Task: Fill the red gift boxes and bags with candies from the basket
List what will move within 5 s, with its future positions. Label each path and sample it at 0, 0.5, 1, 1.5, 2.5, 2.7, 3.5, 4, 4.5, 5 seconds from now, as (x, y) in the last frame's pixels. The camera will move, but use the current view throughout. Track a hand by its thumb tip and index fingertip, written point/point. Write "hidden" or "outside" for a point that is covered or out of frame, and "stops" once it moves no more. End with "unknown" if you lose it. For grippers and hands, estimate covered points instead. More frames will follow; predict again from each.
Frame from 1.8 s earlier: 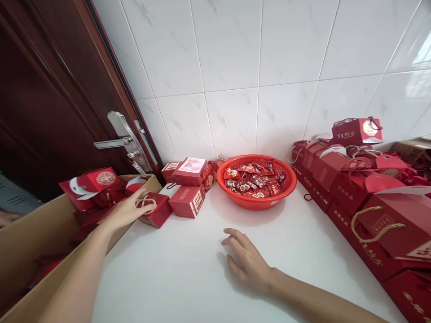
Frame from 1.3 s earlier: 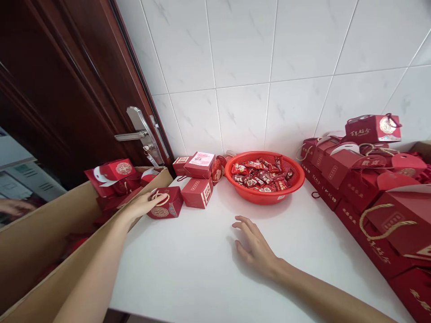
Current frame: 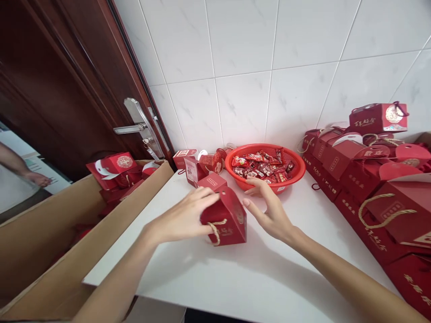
red gift box with tan rope handle: (226, 218) (254, 220) (251, 220) (254, 220) (264, 216) stops
left hand: (215, 224)/(225, 205) (236, 217)/(246, 220) (228, 234)/(248, 227) (242, 220)/(243, 201) (254, 170)/(254, 173) unknown
right hand: (246, 199)/(245, 182) (262, 207)/(264, 217) (272, 219)/(250, 210) (269, 231)/(266, 202) (276, 155)/(276, 159) (273, 156)/(272, 158) (267, 160)/(268, 163) (268, 157)/(268, 162) (268, 160)/(268, 159) (270, 155)/(274, 159)

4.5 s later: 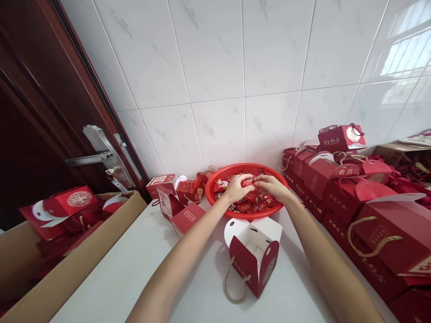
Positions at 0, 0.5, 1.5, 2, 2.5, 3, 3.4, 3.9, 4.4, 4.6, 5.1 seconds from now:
left hand: (253, 187)/(255, 177) (253, 186)/(254, 174) (263, 213)/(259, 209) (260, 214)/(261, 212) (261, 217)/(260, 216) (262, 215)/(257, 215) (261, 214)/(257, 212) (260, 194)/(258, 195) (246, 184)/(248, 189) (243, 188)/(248, 185) (252, 214)/(255, 209)
right hand: (252, 184)/(252, 183) (253, 180)/(258, 183) (268, 166)/(272, 171) (267, 165)/(272, 171) (267, 165)/(270, 172) (266, 165)/(270, 172) (266, 165)/(270, 172) (267, 165)/(268, 172) (265, 174)/(264, 172) stops

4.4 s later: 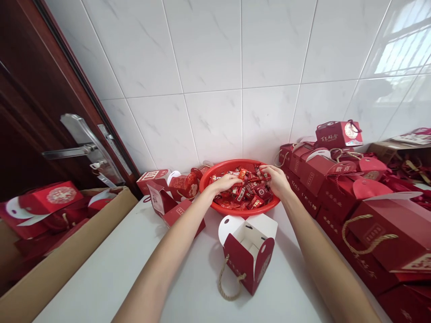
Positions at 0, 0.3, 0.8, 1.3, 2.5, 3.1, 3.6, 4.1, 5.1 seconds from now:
left hand: (242, 181)/(243, 185) (238, 184)/(243, 181) (247, 211)/(250, 206) (244, 210)/(250, 205) (253, 208)/(263, 200) (250, 209)/(253, 201) (256, 179)/(247, 179) (243, 182)/(249, 170) (241, 181)/(249, 170)

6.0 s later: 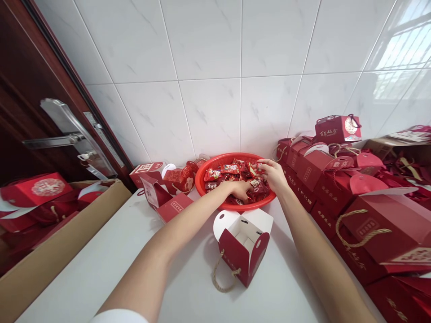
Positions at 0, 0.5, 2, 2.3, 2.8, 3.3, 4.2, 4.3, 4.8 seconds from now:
handful of red wrapped candies: hidden hidden (244, 166) (246, 169) (250, 169) (250, 169) (249, 168) (256, 165) (265, 163)
left hand: (245, 203)/(252, 200) (247, 182)/(252, 175) (248, 168)/(249, 161) (246, 171)/(248, 164) (246, 165)/(241, 173) (250, 170)/(247, 171) (250, 161)/(249, 161) (248, 161)/(248, 161) (250, 193)/(263, 189)
right hand: (258, 167)/(259, 162) (258, 166)/(259, 162) (247, 174)/(250, 166) (248, 177)/(250, 165) (249, 177)/(250, 167) (249, 177)/(251, 168) (248, 170)/(248, 169) (254, 163)/(256, 164) (267, 154)/(264, 159)

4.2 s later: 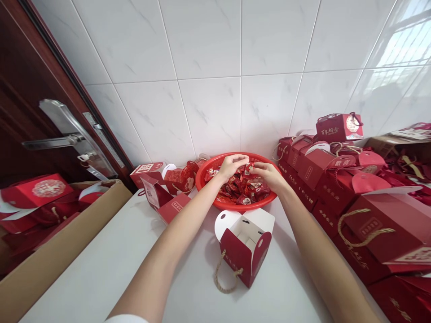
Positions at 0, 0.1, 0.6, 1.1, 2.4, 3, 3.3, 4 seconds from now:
handful of red wrapped candies: (250, 168) (257, 164) (266, 162) (265, 159) (260, 164) stops
left hand: (250, 161)/(249, 160) (248, 160)/(249, 160) (250, 192)/(263, 188) (245, 178)/(249, 173) (229, 182)/(224, 174) (223, 188)/(218, 184) (229, 192)/(221, 187) (233, 181)/(232, 177)
right hand: (248, 170)/(249, 168) (255, 163)/(256, 163) (267, 153)/(265, 158) (258, 157)/(261, 159) (253, 164)/(254, 162) stops

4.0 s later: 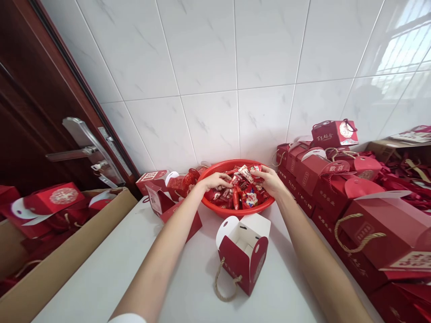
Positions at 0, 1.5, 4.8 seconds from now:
red gift box with tan rope handle: (243, 254) (243, 254) (240, 272)
left hand: (232, 188)/(232, 184) (228, 181)/(227, 173) (239, 273)/(231, 250)
right hand: (249, 171)/(252, 169) (246, 176)/(247, 172) (233, 278)/(251, 255)

